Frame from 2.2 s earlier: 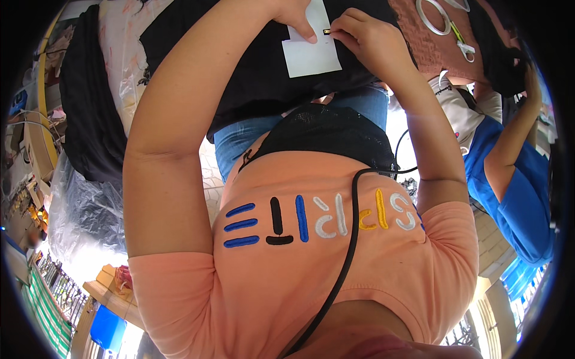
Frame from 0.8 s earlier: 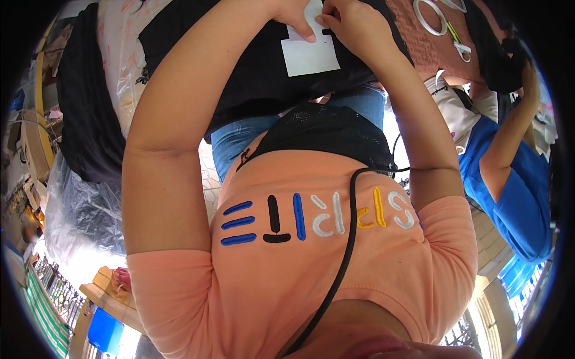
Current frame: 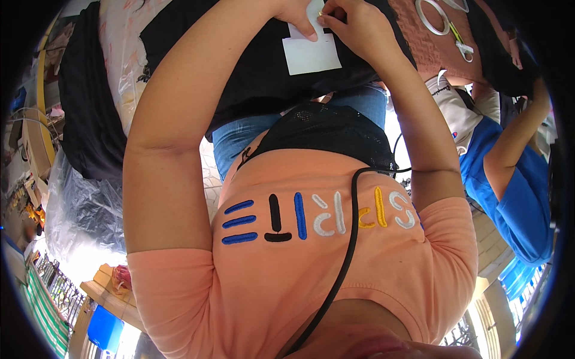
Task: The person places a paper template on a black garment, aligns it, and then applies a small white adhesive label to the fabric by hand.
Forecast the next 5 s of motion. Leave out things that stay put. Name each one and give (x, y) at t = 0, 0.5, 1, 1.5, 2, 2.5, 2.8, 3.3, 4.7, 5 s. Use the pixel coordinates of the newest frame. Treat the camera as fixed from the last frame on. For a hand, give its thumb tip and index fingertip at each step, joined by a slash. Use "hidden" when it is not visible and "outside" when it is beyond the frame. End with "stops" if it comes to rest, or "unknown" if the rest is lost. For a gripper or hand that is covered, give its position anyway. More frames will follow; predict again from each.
white paper template: (312, 42) (310, 43) (310, 43) (310, 43) (310, 43) (311, 43) (311, 43) (312, 43) (317, 16) (315, 17)
small gold metal tag: (321, 14) (327, 30) (329, 30) stops
right hand: (327, 18)/(334, 16) (336, 27)/(339, 25) (343, 28)/(345, 25) (340, 29)/(344, 26) (340, 29)/(343, 26) (339, 29)/(342, 26) (340, 28)/(343, 25) (353, 25)/(353, 21) (433, 65)/(438, 61) (434, 66)/(439, 62)

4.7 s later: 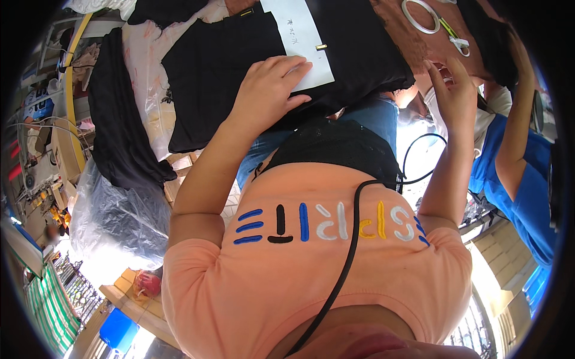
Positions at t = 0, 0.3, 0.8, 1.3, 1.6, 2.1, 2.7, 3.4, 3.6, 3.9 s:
white paper template: (301, 38) (300, 39) (301, 38) outside outside outside (129, 55) (139, 52) stops
small white adhesive strip: hidden hidden hidden hidden hidden hidden hidden (442, 75) (382, 85) (333, 91)
right hand: (426, 65)/(431, 61) (427, 67)/(432, 62) (426, 67)/(431, 63) (438, 61)/(444, 61) (428, 58)/(437, 61) (437, 49)/(440, 43) (447, 43)/(450, 34) (439, 86)/(435, 90) (390, 95)/(383, 93) (343, 106)/(337, 94)

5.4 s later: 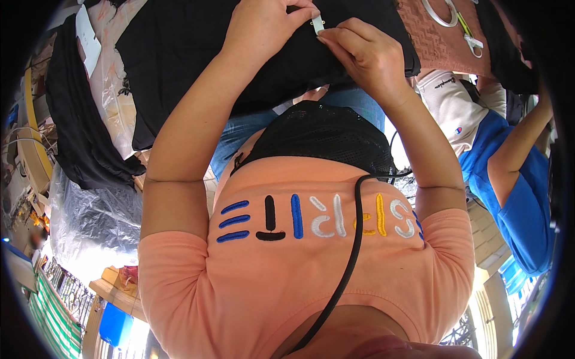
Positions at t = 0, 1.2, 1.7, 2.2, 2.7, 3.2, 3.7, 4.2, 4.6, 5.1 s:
left hand: (310, 12)/(307, 7) (296, 14)/outside (284, 35)/(315, 16) (280, 33)/(319, 24) (276, 34)/(312, 25) (254, 32)/(318, 37) (292, 61)/(322, 48) (298, 67)/(322, 58) (305, 51)/(320, 26) (303, 21)/(319, 6)
right hand: (323, 40)/(325, 33) (321, 36)/(327, 30) (338, 40)/(334, 32) (341, 40)/(337, 30) (337, 42)/(321, 28) (464, 22)/(467, 19) unknown

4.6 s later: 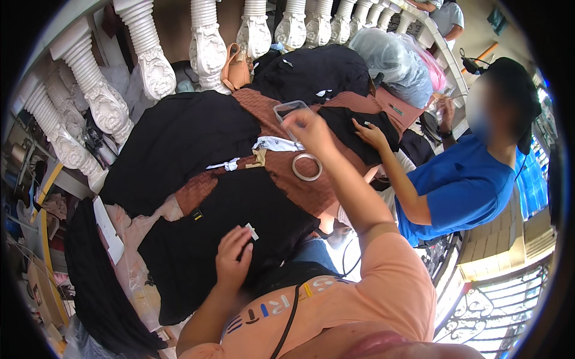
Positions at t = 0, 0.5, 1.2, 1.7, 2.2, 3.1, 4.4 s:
left hand: (251, 247)/(252, 231) (237, 239)/(240, 230) (215, 253)/(217, 248) (222, 250)/(224, 246) (237, 254)/(234, 236) (270, 273)/(270, 269) (219, 204)/(210, 194)
right hand: (286, 132)/(288, 130) (249, 225)/(244, 223) (307, 186)/(311, 177) (391, 159)/(400, 150) (321, 209)/(323, 202) (312, 208)/(302, 201) (278, 174)/(276, 172)

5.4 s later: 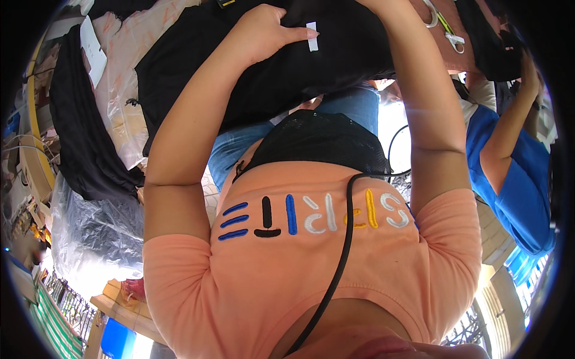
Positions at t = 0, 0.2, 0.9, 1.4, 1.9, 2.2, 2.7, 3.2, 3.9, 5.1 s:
left hand: (311, 37)/(297, 33) (305, 36)/(287, 30) (306, 32)/(296, 33) (306, 31)/(296, 35) (315, 33)/(297, 30) (303, 31)/(293, 30) (303, 31)/(294, 30) (308, 28)/(299, 31) (308, 26)/(299, 28) (306, 23)/(300, 28)
right hand: outside outside (325, 33)/(318, 29) (325, 34)/(316, 31) (287, 2)/(275, 5) (324, 13)/(313, 17) (326, 15)/(317, 19) outside (315, 29)/(313, 24) outside

